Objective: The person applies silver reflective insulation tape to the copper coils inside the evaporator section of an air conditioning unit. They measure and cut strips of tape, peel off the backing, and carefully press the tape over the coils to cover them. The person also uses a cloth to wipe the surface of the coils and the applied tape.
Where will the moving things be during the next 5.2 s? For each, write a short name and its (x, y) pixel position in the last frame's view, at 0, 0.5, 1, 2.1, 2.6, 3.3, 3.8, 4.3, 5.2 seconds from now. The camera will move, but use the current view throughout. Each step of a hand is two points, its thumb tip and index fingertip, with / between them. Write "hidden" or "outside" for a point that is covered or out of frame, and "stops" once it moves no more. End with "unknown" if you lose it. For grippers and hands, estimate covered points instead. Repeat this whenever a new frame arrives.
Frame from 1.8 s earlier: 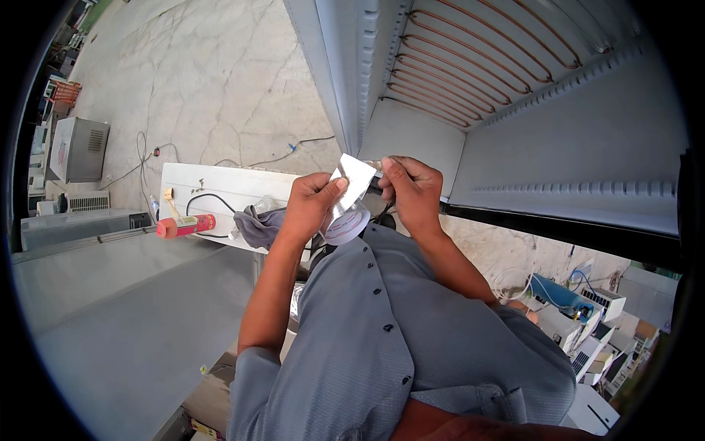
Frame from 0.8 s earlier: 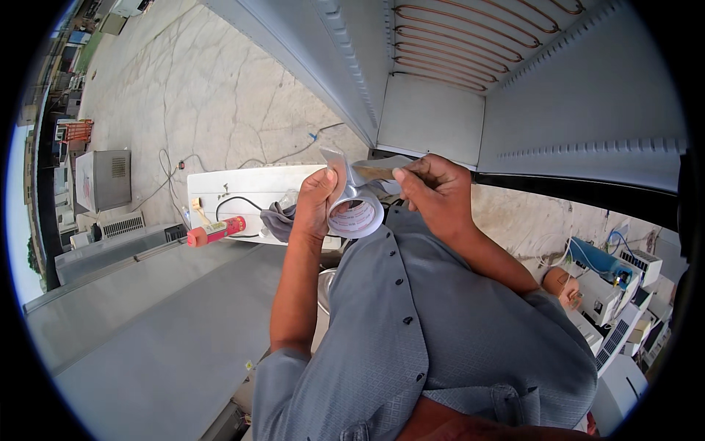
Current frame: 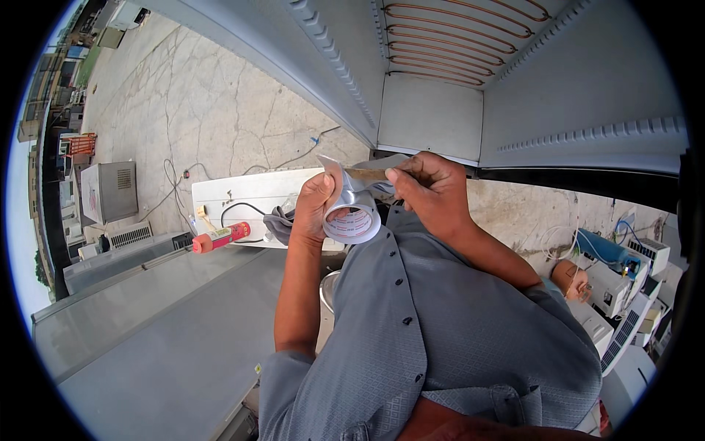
roll of silver foil tape: (351, 219) (361, 214) (369, 210) (368, 216) (338, 239) (285, 223) (257, 214) stops
worn knife blade: (368, 175) (374, 168) (356, 162) (387, 129) (418, 118) (407, 135) (371, 202) (393, 202) (429, 110)
silver foil tape strip: hidden hidden hidden (372, 157) (407, 165) (424, 139) (380, 130) (374, 133) (390, 124)
left hand: (326, 172)/(335, 192) (342, 174)/(352, 175) (359, 176)/(365, 181) (344, 178)/(353, 184) (335, 225)/(329, 214) (266, 202)/(252, 196) (351, 115)/(376, 132) (357, 96)/(384, 114) (370, 94)/(394, 117)
right hand: (391, 174)/(392, 179) (386, 171)/(391, 175) (387, 161)/(392, 166) (405, 130)/(383, 145) (434, 122)/(430, 124) (425, 138)/(427, 137) (388, 215)/(389, 212) (401, 228)/(406, 223) (452, 116)/(451, 137)

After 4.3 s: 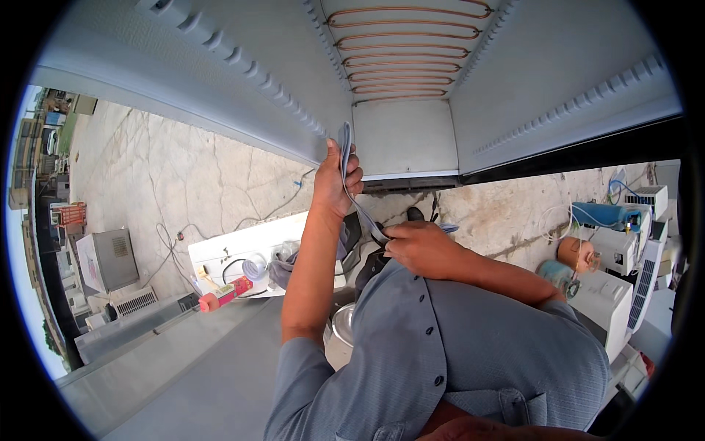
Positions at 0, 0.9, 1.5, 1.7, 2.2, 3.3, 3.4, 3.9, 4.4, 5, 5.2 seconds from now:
worn knife blade: (380, 232) (393, 140) (397, 138) (397, 139) hidden (406, 159) (424, 130) (418, 171) (428, 171) (439, 166) (444, 165)
silver foil tape strip: (348, 171) (361, 158) (363, 156) (363, 157) (381, 160) (382, 178) (380, 181) (376, 173) (382, 168) (390, 165) (397, 164)
bunch of white-backed foil tape strips: hidden hidden hidden hidden hidden hidden (398, 201) (387, 225) (393, 223) (403, 220) (407, 220)
left hand: (326, 139)/(354, 150) (337, 135)/(364, 151) (341, 136)/(358, 159) (341, 137)/(359, 160) (366, 146)/(371, 153) (369, 162)/(369, 164) (372, 168)/(372, 170) (347, 154)/(358, 184) (355, 151)/(363, 177) (365, 146)/(372, 173) (372, 144)/(378, 172)
right hand: (392, 254)/(397, 248) (415, 140)/(419, 159) (419, 136)/(422, 156) (419, 137)/(423, 157) (411, 141)/(406, 155) (431, 162)/(433, 181) (440, 148)/(442, 171) (440, 181)/(455, 202) (449, 181)/(462, 201) (461, 179)/(472, 195) (464, 177)/(474, 193)

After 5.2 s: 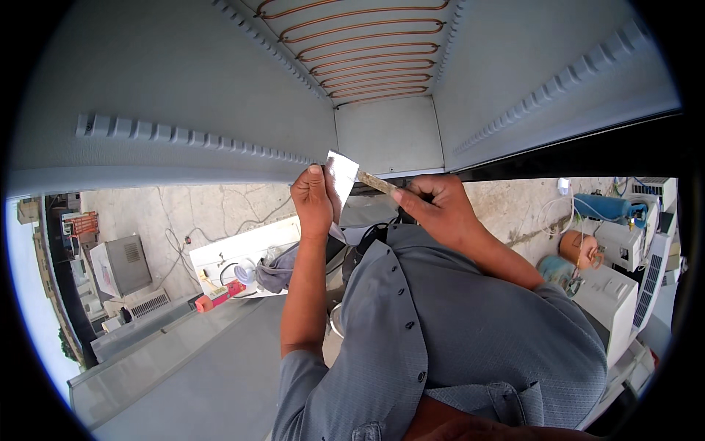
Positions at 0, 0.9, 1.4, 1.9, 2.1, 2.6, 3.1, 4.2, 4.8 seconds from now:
worn knife blade: (377, 183) (404, 114) (394, 150) (420, 146) (418, 146) (405, 117) (409, 124) stops
silver foil tape strip: (340, 181) (330, 191) (314, 115) (347, 116) (344, 117) (335, 96) (350, 159) (369, 122) (391, 104)
bunch of white-backed foil tape strips: (352, 235) (342, 212) (341, 172) (383, 118) (376, 124) (386, 153) (396, 166) (399, 107) (399, 107)
left hand: (313, 165)/(324, 190) (315, 172)/(321, 183) (302, 119)/(306, 128) (336, 115)/(341, 118) (340, 114)/(343, 118) (331, 100)/(334, 102) (340, 157)/(343, 157) (356, 121)/(360, 124) (384, 106)/(378, 106)
right hand: (397, 195)/(414, 210) (404, 138)/(409, 161) (403, 161)/(398, 177) (423, 154)/(419, 163) (419, 151)/(417, 158) (394, 145)/(391, 154) (387, 169)/(406, 185) (401, 120)/(408, 118) (403, 109)/(406, 105)

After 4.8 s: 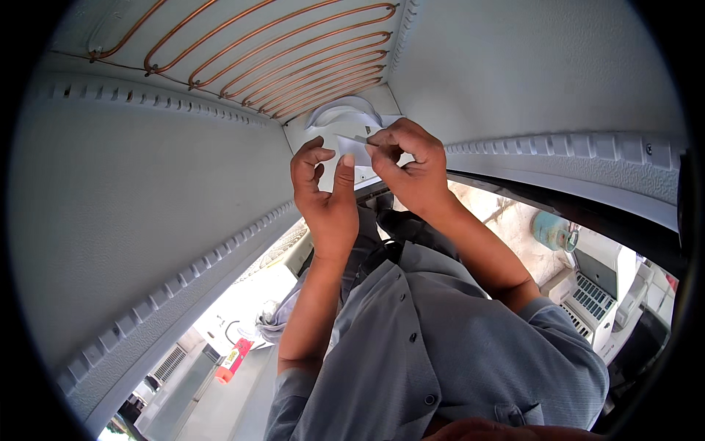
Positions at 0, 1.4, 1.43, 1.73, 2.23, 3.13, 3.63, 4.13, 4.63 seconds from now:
silver foil tape strip: (355, 150) (283, 108) (285, 105) (327, 125) (283, 122) (282, 95) (304, 162) (301, 152) (260, 106)
left hand: (345, 156)/(337, 157) (321, 146)/(321, 133) (322, 146)/(322, 133) (318, 152)/(318, 137) (323, 155)/(324, 140) (290, 122)/(280, 107) (254, 85)/(260, 71) (232, 82)/(246, 63) (234, 87)/(242, 78)
right hand: (372, 153)/(376, 147) (338, 117)/(335, 124) (339, 116)/(336, 123) (336, 118)/(328, 123) (341, 121)/(338, 128) (303, 116)/(297, 98) (274, 75)/(278, 67) (264, 75)/(255, 50) (271, 76)/(267, 55)

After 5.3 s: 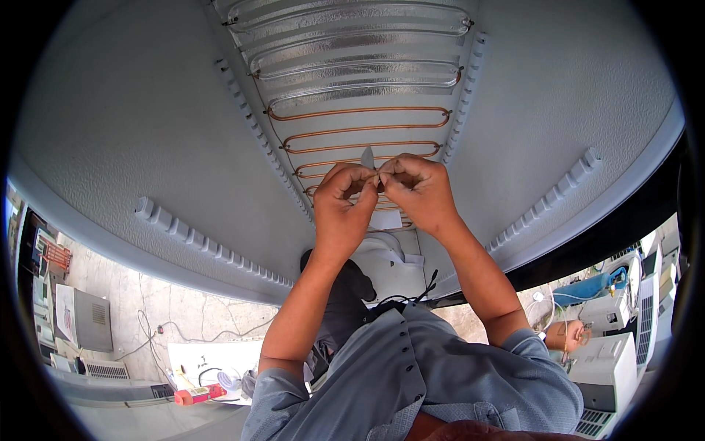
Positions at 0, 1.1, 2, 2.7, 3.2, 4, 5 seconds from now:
silver foil tape strip: (372, 182) (369, 183) (374, 188) (376, 187) (381, 208) (391, 213) (380, 174)
right hand: (384, 180)/(382, 179) (387, 180)/(383, 179) (388, 181)/(389, 180) (391, 181)/(389, 177) (392, 184)/(390, 178) (390, 183)/(391, 177) (409, 164)/(399, 169)

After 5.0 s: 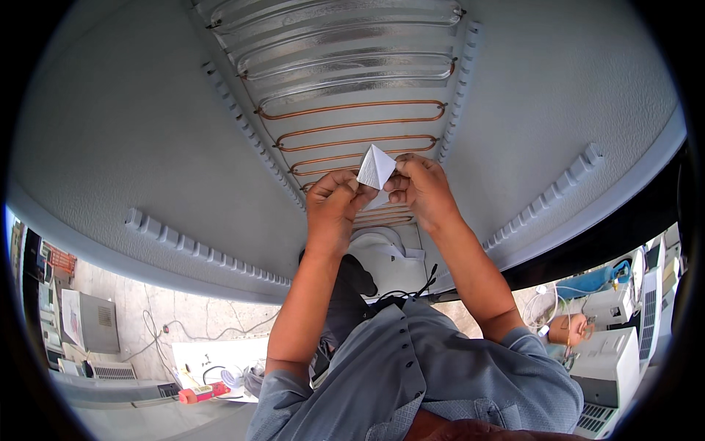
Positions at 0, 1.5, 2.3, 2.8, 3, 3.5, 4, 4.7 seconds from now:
silver foil tape strip: (371, 172) (347, 211) (382, 217) (427, 200) (436, 198) (371, 197) (359, 189) (352, 194)
white tape backing paper: (384, 166) (423, 291) (465, 354) hidden hidden hidden hidden hidden
left hand: (351, 180)/(357, 178) (297, 163)/(314, 147) (331, 143)/(348, 126) (311, 125)/(318, 109) (306, 128)/(309, 111) (256, 139)/(265, 135) (271, 141)/(275, 135) (260, 137)/(249, 122)
right hand: (401, 161)/(392, 166) (438, 294)/(442, 296) (479, 353)/(492, 360) (435, 332)/(481, 305) (419, 316)/(460, 282) (451, 267)/(443, 254) (435, 270)/(444, 261) (446, 239)/(412, 242)

